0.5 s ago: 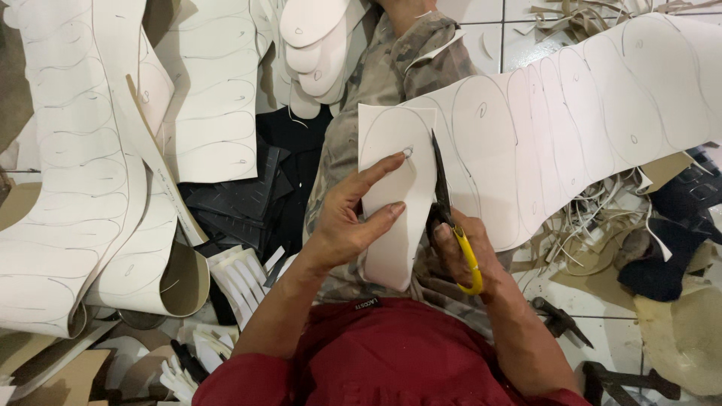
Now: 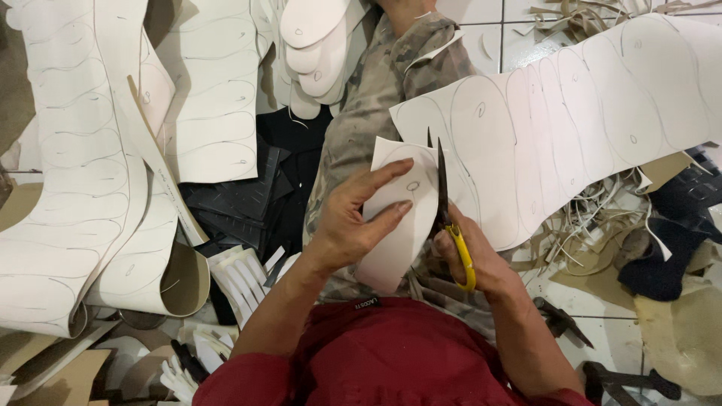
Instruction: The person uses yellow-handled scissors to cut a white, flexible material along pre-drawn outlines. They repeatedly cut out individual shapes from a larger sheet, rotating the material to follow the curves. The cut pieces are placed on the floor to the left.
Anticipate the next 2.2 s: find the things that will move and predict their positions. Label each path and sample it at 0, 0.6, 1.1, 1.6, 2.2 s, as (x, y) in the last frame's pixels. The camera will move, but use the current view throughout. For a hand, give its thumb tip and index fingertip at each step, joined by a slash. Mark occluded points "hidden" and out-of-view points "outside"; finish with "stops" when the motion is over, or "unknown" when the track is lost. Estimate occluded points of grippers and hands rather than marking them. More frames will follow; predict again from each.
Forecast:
yellow-handled scissors: (447, 217) (447, 216) (449, 218) (455, 221) (467, 213)
white insole-shaped piece: (397, 211) (393, 210) (382, 213) (371, 216) (321, 89)
left hand: (410, 206)/(408, 166) (405, 204)/(408, 163) (399, 207)/(408, 165) (389, 210)/(403, 169) (237, 135)/(213, 126)
right hand: (432, 224)/(418, 216) (443, 223)/(432, 233) (445, 230)/(441, 239) (450, 235)/(457, 242) (457, 220)/(449, 237)

